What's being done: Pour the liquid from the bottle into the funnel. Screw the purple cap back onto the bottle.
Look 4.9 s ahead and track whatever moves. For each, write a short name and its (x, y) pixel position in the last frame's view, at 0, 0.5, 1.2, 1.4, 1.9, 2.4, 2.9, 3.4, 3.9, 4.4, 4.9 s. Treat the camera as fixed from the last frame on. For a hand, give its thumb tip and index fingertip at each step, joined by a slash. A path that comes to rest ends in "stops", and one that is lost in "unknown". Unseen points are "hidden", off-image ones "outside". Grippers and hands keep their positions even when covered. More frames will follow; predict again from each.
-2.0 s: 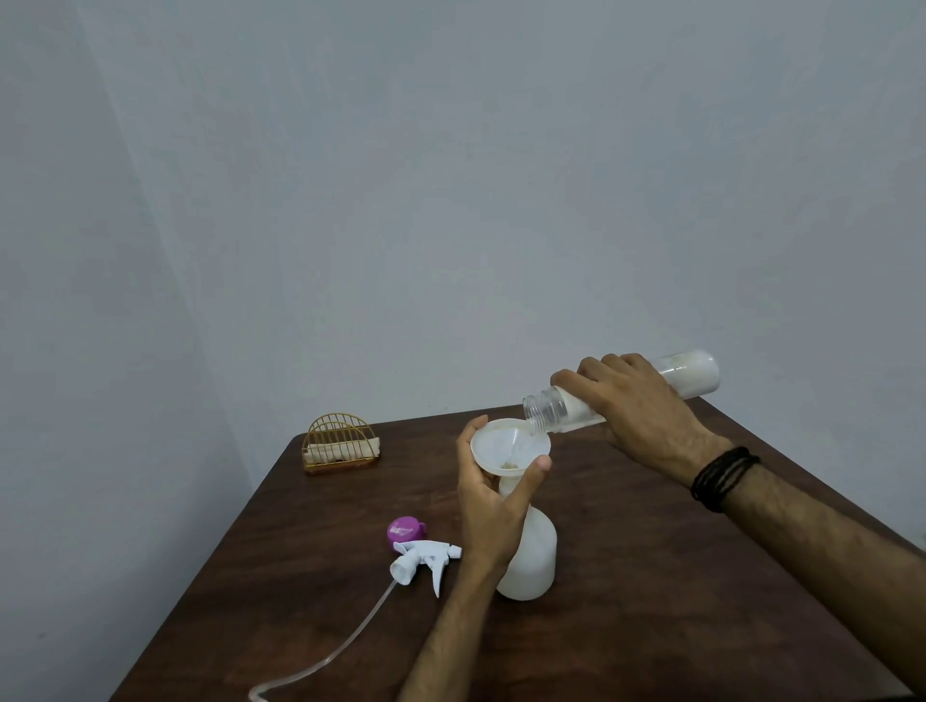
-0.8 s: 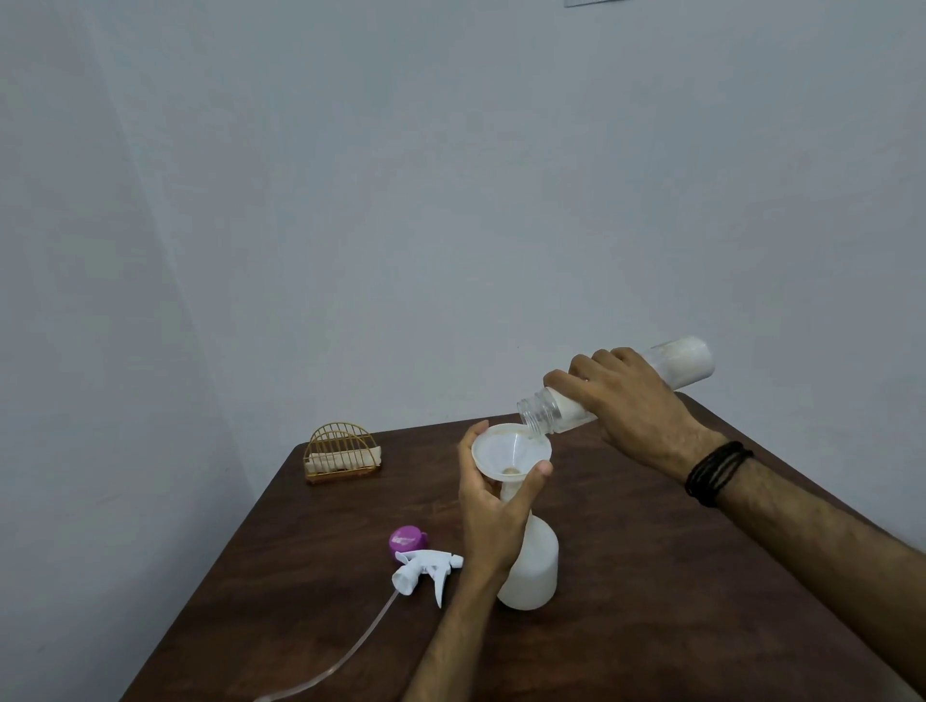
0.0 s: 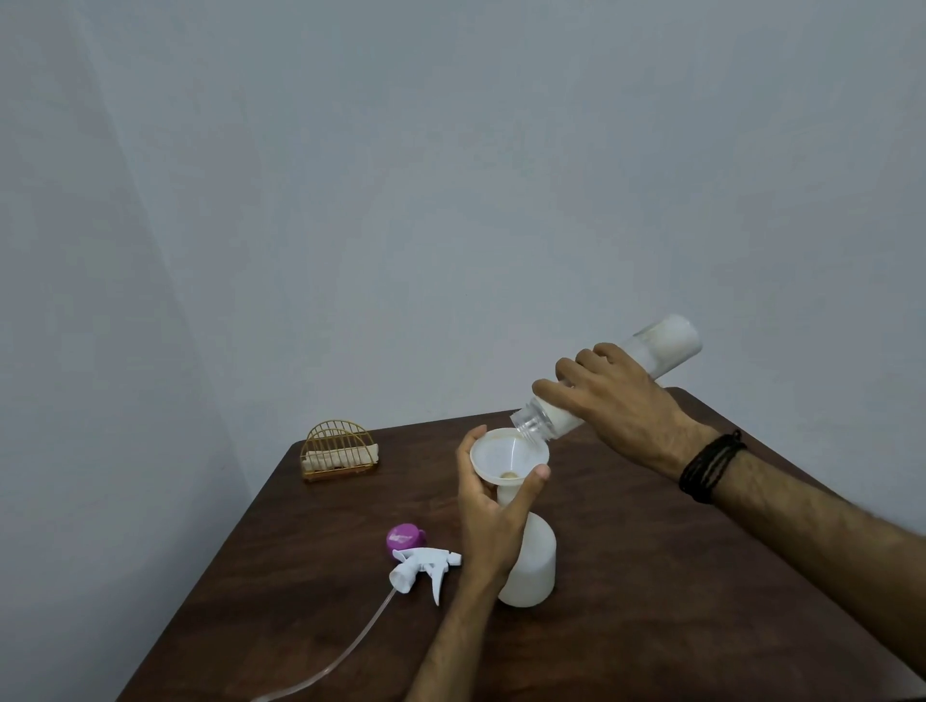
clear printed plastic bottle: (609, 378) (582, 431) (589, 554) (562, 565) (507, 570) (481, 565) stops
purple bottle cap: (405, 537) (405, 537) (405, 537) (405, 537) (405, 537) (402, 535) (432, 479) (459, 486) (454, 503) stops
left hand: (548, 466)/(491, 425) (553, 470)/(484, 423) (442, 555)/(416, 531) (450, 579)/(436, 560) (430, 522)/(419, 488) (406, 532)/(410, 526) (440, 480)/(443, 464) (475, 476)/(485, 453) (468, 526)/(484, 475) (482, 522)/(470, 483) (490, 533)/(476, 488)
right hand: (591, 386)/(557, 387) (582, 462)/(569, 423) (556, 573)/(560, 504) (532, 579)/(529, 509) (479, 581)/(477, 527) (458, 585)/(454, 527) (441, 578)/(445, 517) (449, 559)/(458, 490) (444, 567)/(450, 512) (450, 571)/(455, 527) (453, 574)/(455, 529)

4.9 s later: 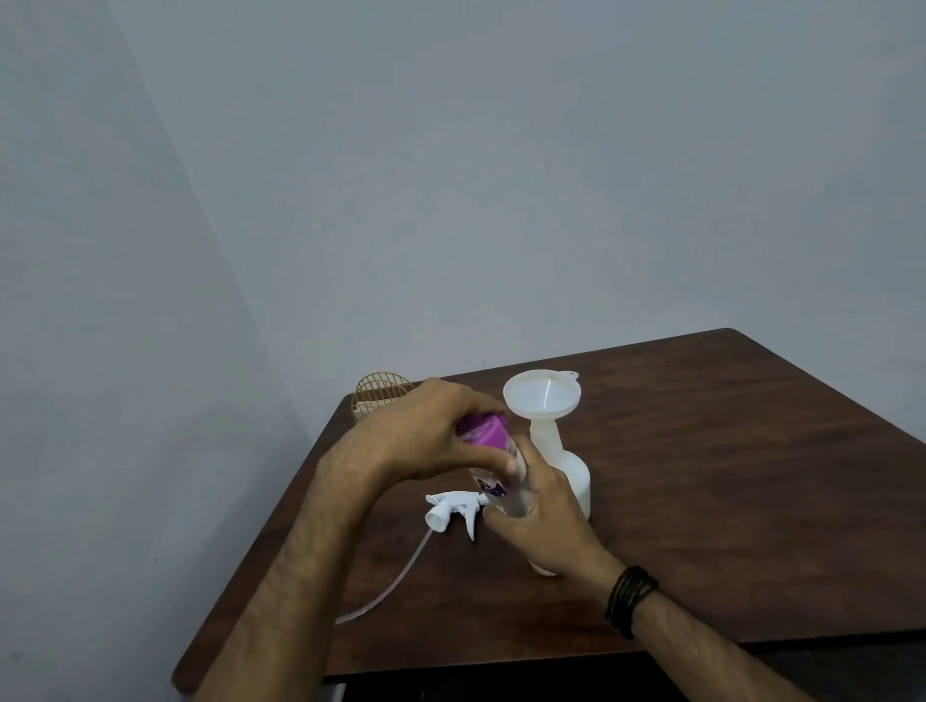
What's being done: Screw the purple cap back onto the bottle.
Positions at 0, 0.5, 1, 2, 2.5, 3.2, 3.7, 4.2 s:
clear printed plastic bottle: (514, 495) (530, 495) (537, 497) (544, 493) (540, 497) (492, 493) (488, 486) (514, 460)
purple bottle cap: (483, 430) (506, 423) (520, 432) (540, 412) (530, 425) (473, 431) (471, 428) (491, 392)
white plastic funnel: (543, 395) (543, 395) (543, 395) (543, 395) (543, 395) (543, 395) (536, 385) (653, 366)
left hand: (519, 462)/(506, 424) (528, 445)/(533, 394) (505, 465)/(547, 429) (583, 439)/(547, 397) (585, 448)/(543, 406) (518, 446)/(478, 402) (528, 486)/(485, 441) (559, 453)/(508, 404)
right hand: (489, 503)/(490, 462) (492, 491)/(500, 437) (499, 493)/(510, 432) (510, 495)/(520, 442) (503, 501)/(506, 444) (554, 457)/(588, 434) (510, 414)/(560, 347) (627, 383)/(655, 322)

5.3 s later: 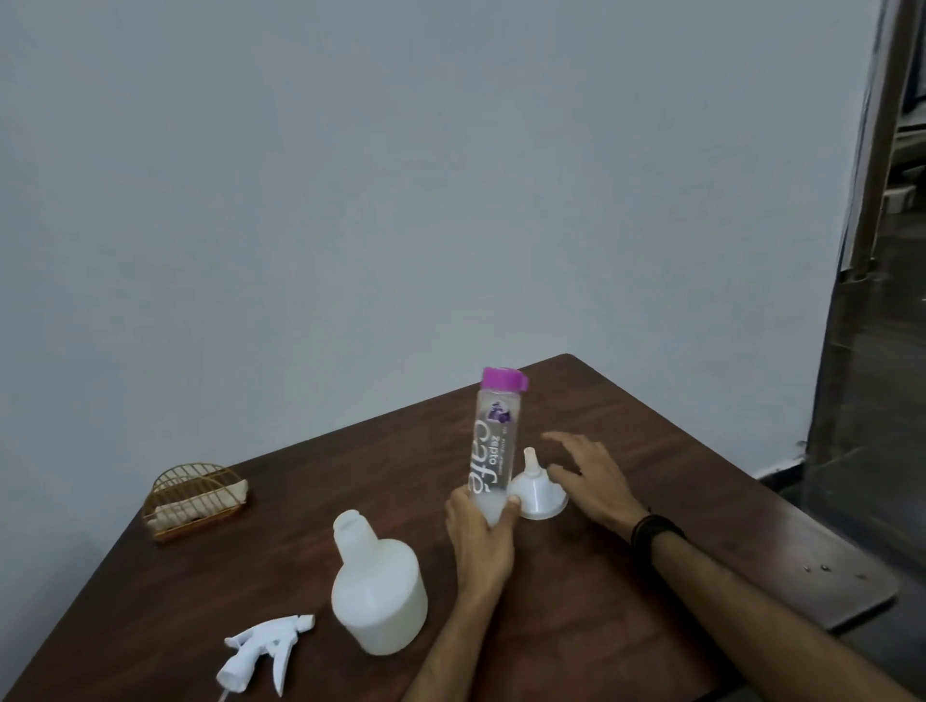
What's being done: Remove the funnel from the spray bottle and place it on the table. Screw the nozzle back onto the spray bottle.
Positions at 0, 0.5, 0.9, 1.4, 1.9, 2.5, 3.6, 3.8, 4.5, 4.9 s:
clear printed plastic bottle: (493, 453) (471, 412) (493, 370) (504, 356) stops
purple bottle cap: (503, 379) (459, 353) (483, 319) (496, 306) stops
white plastic funnel: (537, 492) (547, 432) (547, 387) (546, 375) stops
white trigger nozzle with tube: (265, 644) (265, 644) (265, 644) (265, 644) (265, 644) (265, 644) (225, 490) (164, 350) (148, 225) (151, 245)
left hand: (516, 497)/(484, 484) (504, 442)/(469, 437) (516, 405)/(496, 393) (530, 385)/(489, 379) (530, 460)/(510, 441) (467, 658)/(470, 613) (205, 507)/(193, 486) (146, 361)/(137, 344) (163, 234)/(142, 218) (162, 254)/(166, 250)
right hand: (548, 469)/(544, 437) (534, 434)/(545, 415) (537, 392)/(549, 373) (540, 373)/(560, 360) (532, 431)/(544, 407) (427, 531)/(424, 511) (380, 542)/(406, 491) (298, 528)/(325, 457) (372, 457)/(391, 412) (362, 478)/(348, 452)

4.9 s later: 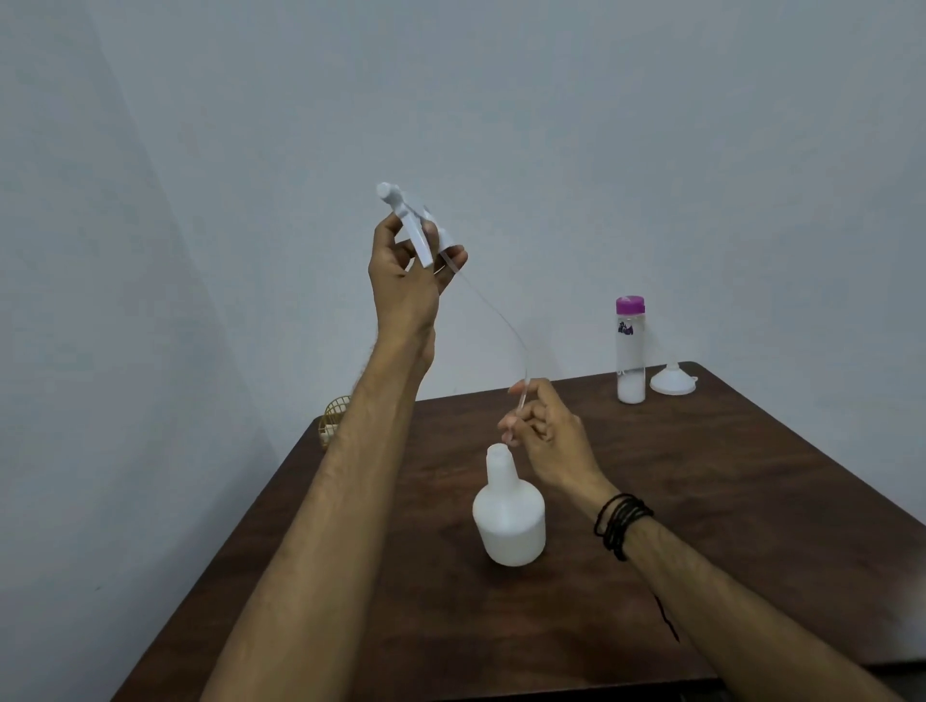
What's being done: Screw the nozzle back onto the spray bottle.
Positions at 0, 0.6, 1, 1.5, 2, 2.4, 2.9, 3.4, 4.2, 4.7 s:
white trigger nozzle with tube: (414, 220) (410, 257) (411, 287) (489, 402) (497, 432) (503, 434) (492, 432) stops
left hand: (430, 226)/(423, 224) (423, 259)/(420, 258) (435, 289)/(418, 291) (498, 410)/(494, 400) (509, 438)/(497, 412) (509, 445)/(500, 421) (513, 441)/(500, 438) (487, 444)/(492, 427) (503, 445)/(511, 439) (509, 450)/(510, 439)
right hand: (516, 419)/(511, 395) (500, 433)/(497, 417) (502, 437)/(497, 440) (469, 478)/(483, 437) (485, 488)/(487, 455) (495, 486)/(495, 490) (486, 489)/(491, 482) (483, 487)/(491, 475) (488, 484)/(494, 475) (488, 483)/(491, 465)

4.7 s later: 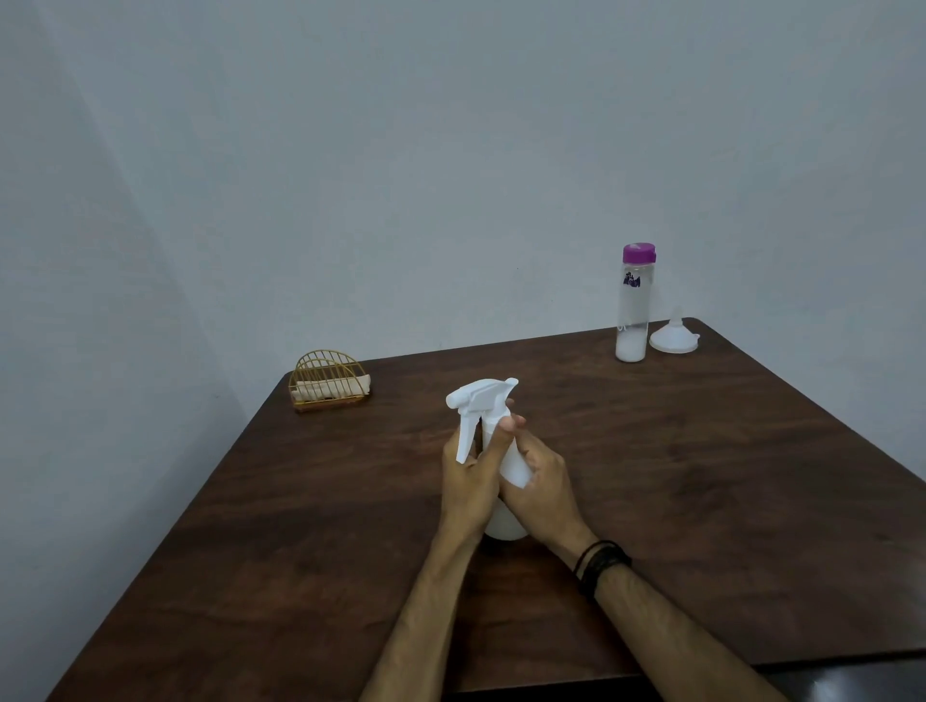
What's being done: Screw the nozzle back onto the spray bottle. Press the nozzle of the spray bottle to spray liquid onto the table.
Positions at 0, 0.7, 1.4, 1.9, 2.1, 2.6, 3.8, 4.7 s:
white trigger nozzle with tube: (482, 401) (481, 401) (473, 397) (482, 411) (485, 413) (521, 467) (519, 389) (549, 284)
white spray bottle body: (508, 486) (506, 485) (500, 482) (508, 511) (536, 534) (605, 573) (587, 497) (564, 340)
left hand: (508, 417)/(508, 405) (499, 419)/(503, 403) (527, 449)/(510, 427) (550, 554)/(496, 469) (572, 570)/(529, 491) (629, 562)/(613, 537) (627, 498)/(574, 459) (580, 355)/(552, 325)
right hand: (482, 453)/(485, 432) (482, 456)/(487, 431) (499, 452)/(506, 417) (470, 477)/(479, 411) (458, 452)/(451, 412) (499, 473)/(524, 502) (547, 384)/(524, 412) (564, 352)/(563, 337)

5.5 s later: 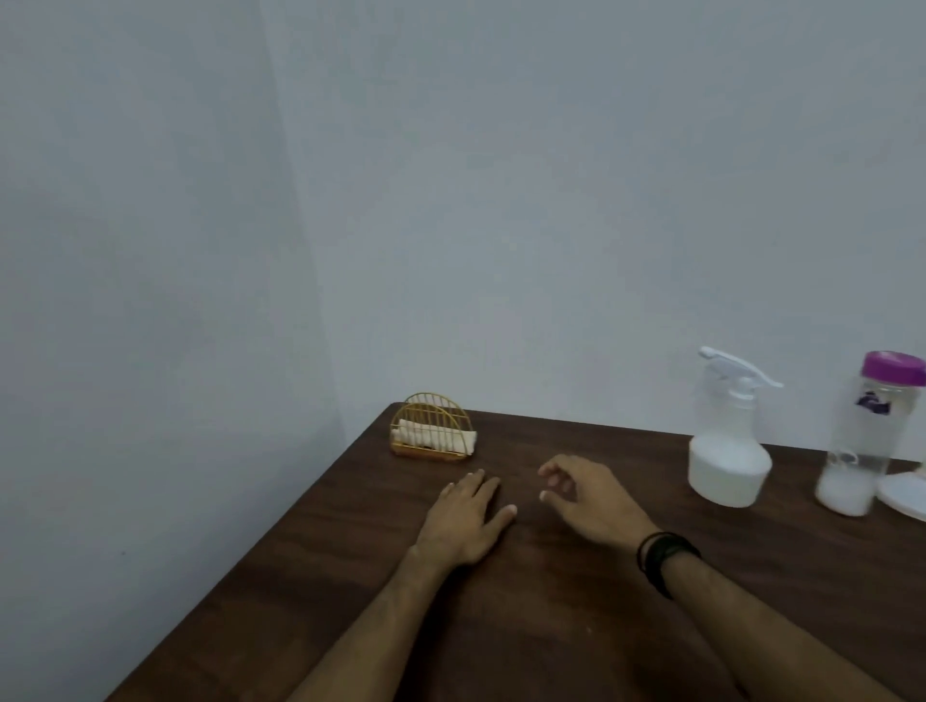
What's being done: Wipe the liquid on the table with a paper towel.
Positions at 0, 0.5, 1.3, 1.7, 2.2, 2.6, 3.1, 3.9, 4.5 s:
paper towel: hidden (437, 437) (460, 419) (516, 416) (536, 526) (551, 579) (589, 644) (582, 577) (570, 578)
left hand: (513, 502)/(495, 472) (496, 498)/(477, 468) (499, 498)/(477, 467) (500, 495)/(478, 467) (564, 527)/(538, 492) (561, 526)/(583, 550) (521, 554)/(515, 550) (492, 589)/(471, 544) (490, 591)/(470, 544)
right hand: (539, 493)/(536, 476) (482, 433)/(470, 427) (489, 399)/(486, 402) (525, 379)/(522, 385) (524, 459)/(533, 444) (547, 499)/(552, 530) (591, 591)/(603, 576) (598, 578)/(592, 565) (600, 600)/(561, 565)

